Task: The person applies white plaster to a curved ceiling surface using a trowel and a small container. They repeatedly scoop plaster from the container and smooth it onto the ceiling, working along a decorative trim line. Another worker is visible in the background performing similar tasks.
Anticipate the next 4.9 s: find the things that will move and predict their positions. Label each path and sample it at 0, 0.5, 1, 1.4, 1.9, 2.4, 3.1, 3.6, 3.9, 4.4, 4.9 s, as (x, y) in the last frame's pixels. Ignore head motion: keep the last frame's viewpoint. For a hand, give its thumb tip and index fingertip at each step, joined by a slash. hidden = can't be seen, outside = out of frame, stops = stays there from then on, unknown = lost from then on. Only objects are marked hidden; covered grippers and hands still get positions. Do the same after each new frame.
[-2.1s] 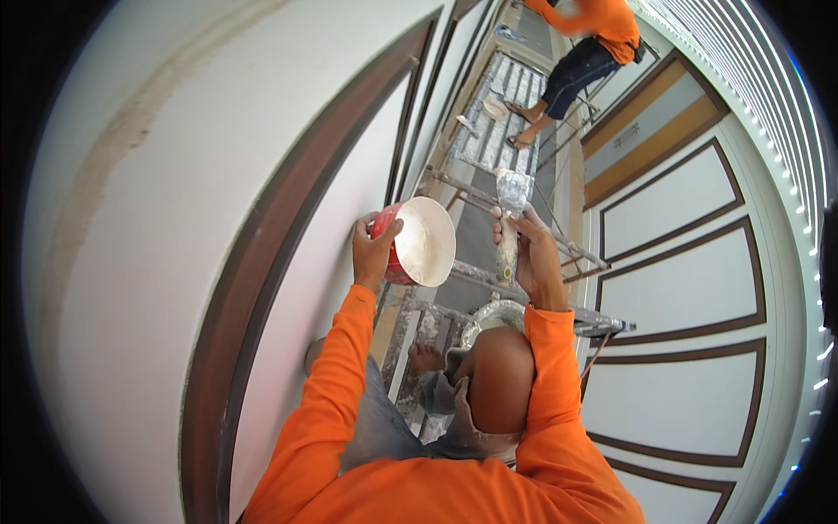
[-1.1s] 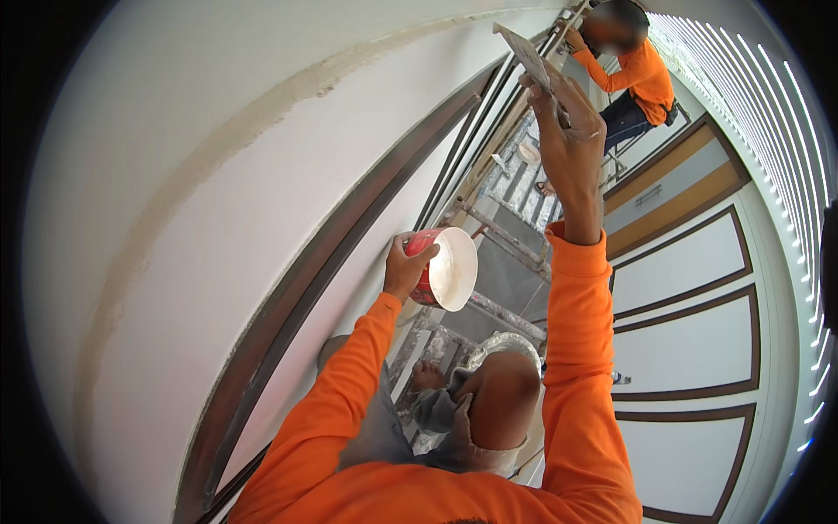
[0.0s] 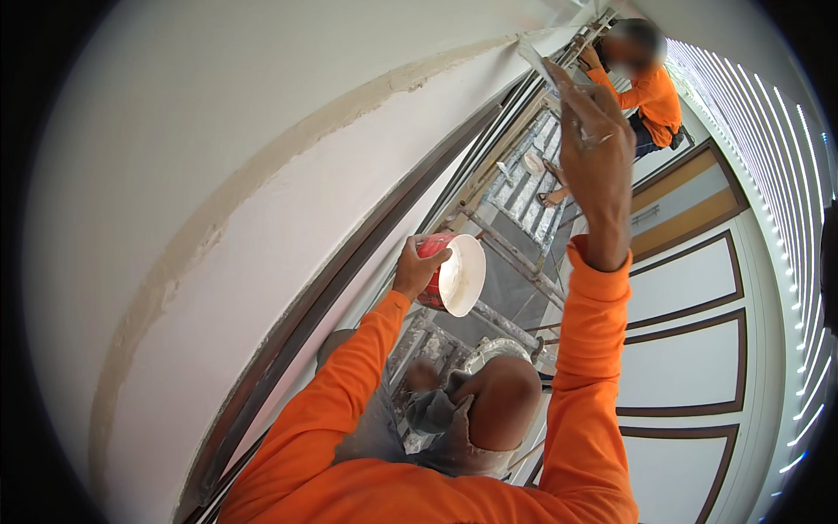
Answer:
metal putty knife: (541, 68) (556, 59) (543, 59) (537, 54) (539, 56) (525, 63) (530, 49) (534, 54) (554, 62) (538, 56) (532, 228)
right hand: (567, 110)/(553, 69) (575, 91)/(569, 64) (572, 94)/(558, 62) (588, 94)/(568, 65) (578, 103)/(562, 64) (554, 117)/(537, 71) (574, 92)/(551, 53) (594, 79)/(562, 47) (595, 102)/(571, 67) (559, 97)/(546, 57) (550, 244)/(543, 230)

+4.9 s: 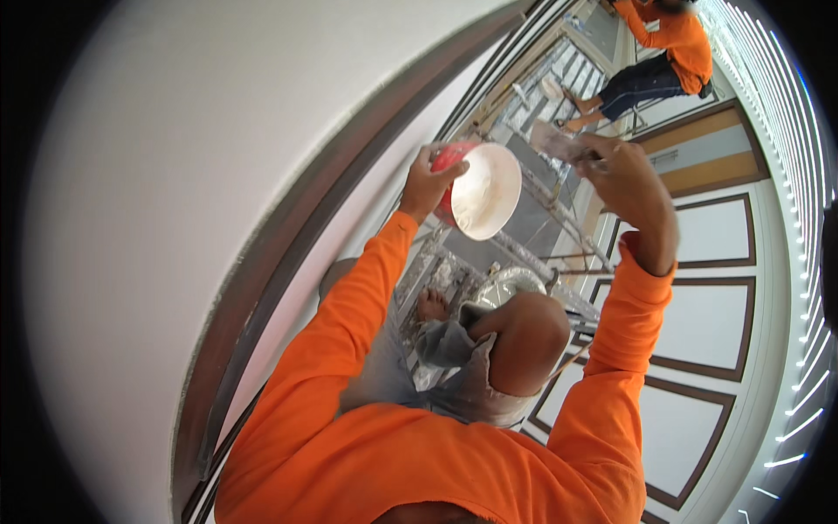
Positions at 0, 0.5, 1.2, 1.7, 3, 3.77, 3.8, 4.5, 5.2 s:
metal putty knife: (566, 145) (488, 212) (487, 223) (633, 9) outside outside outside outside outside
right hand: (586, 166)/(578, 150) (512, 218)/(512, 218) (508, 229)/(498, 221) (626, 32)/(627, 22) (602, 7)/outside outside outside outside (634, 10)/outside

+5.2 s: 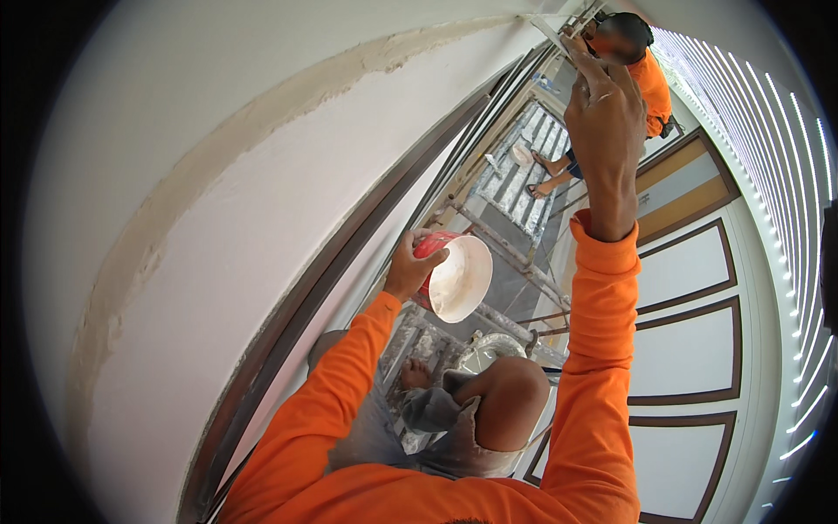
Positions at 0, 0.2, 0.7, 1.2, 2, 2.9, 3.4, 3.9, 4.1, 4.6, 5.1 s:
metal putty knife: (553, 35) (540, 37) (536, 40) (543, 28) (557, 27) (541, 29) (550, 25) (541, 20) (550, 26) (571, 44) (550, 56)
right hand: (580, 83)/(568, 45) (566, 84)/(554, 46) (555, 85)/(543, 45) (582, 65)/(572, 48) (603, 63)/(585, 42) (564, 65)/(549, 31) (592, 61)/(571, 36) (588, 42)/(562, 17) (604, 49)/(579, 22) (573, 62)/(573, 45) (537, 73)/(540, 59)

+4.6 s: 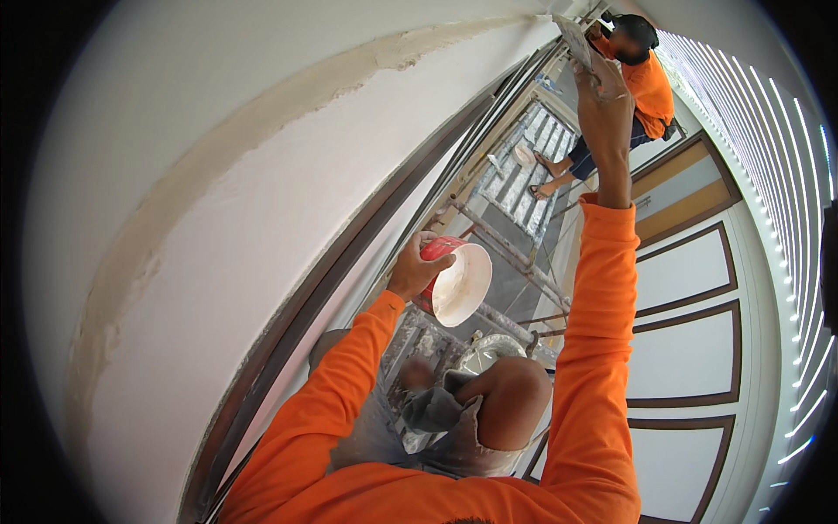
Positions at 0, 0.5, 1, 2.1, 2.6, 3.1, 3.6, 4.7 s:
metal putty knife: (577, 46) (556, 57) (551, 41) (559, 41) (550, 28) (563, 36) (558, 35) (555, 27)
right hand: (579, 64)/(580, 47) (543, 75)/(546, 60) (555, 79)/(557, 43) (586, 82)/(573, 49) (583, 54)/(564, 24) (600, 66)/(581, 44) (580, 72)/(571, 36) (591, 60)/(566, 26)

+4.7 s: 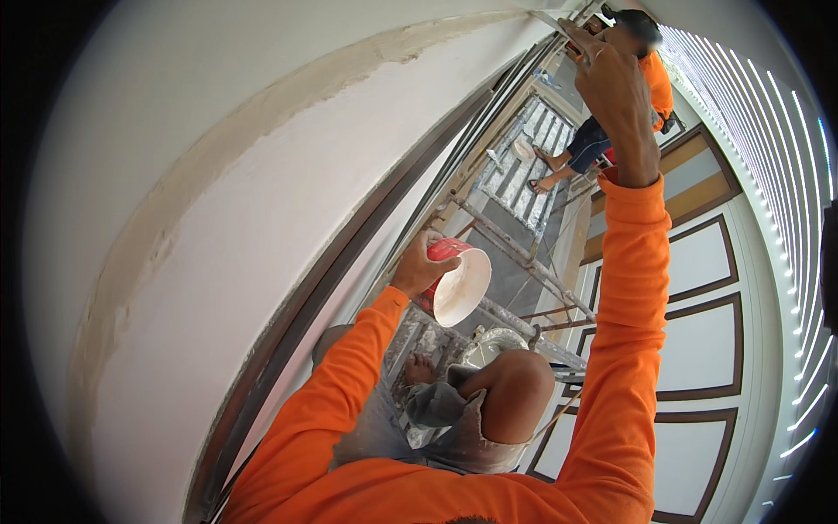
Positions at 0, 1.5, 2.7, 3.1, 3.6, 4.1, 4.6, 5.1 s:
red and white plaster tub: (456, 282) (463, 263) (469, 257) (473, 258) (471, 256) (461, 254) (459, 270) (460, 270)
metal putty knife: (553, 22) (572, 185) (519, 290) (488, 287) (473, 296) (525, 250) (565, 50) (555, 35)
left hand: (457, 262)/(437, 235) (439, 233)/(432, 229) (453, 251)/(442, 224) (451, 251)/(442, 222) (450, 246)/(439, 224) (434, 238)/(430, 228) (434, 248)/(432, 240) (434, 249)/(431, 239)
right hand: (589, 55)/(564, 22) (571, 198)/(560, 182) (524, 303)/(527, 297) (504, 294)/(499, 288) (488, 302)/(481, 297) (527, 257)/(518, 251) (570, 67)/(572, 49) (560, 59)/(563, 43)

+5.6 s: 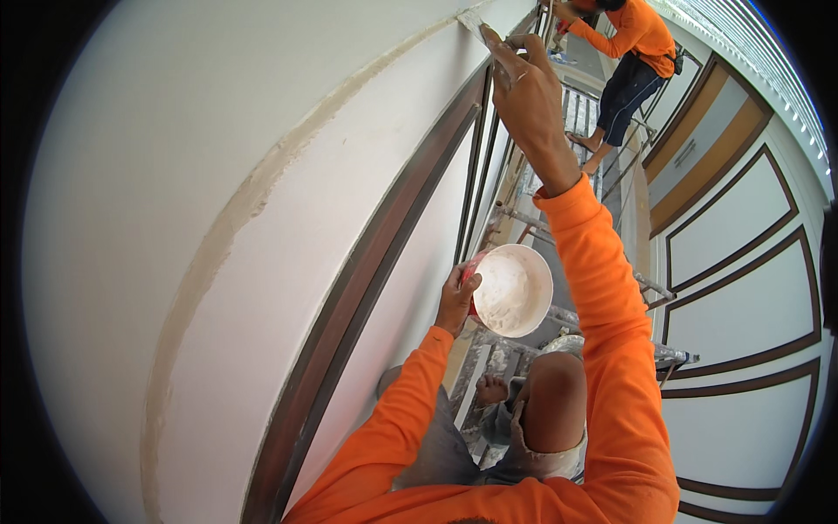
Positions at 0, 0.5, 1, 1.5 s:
metal putty knife: (479, 29) (492, 23) (492, 22) (508, 19)
right hand: (499, 68)/(485, 33) (526, 53)/(508, 25) (506, 51)/(499, 30) (548, 37)/(518, 14)

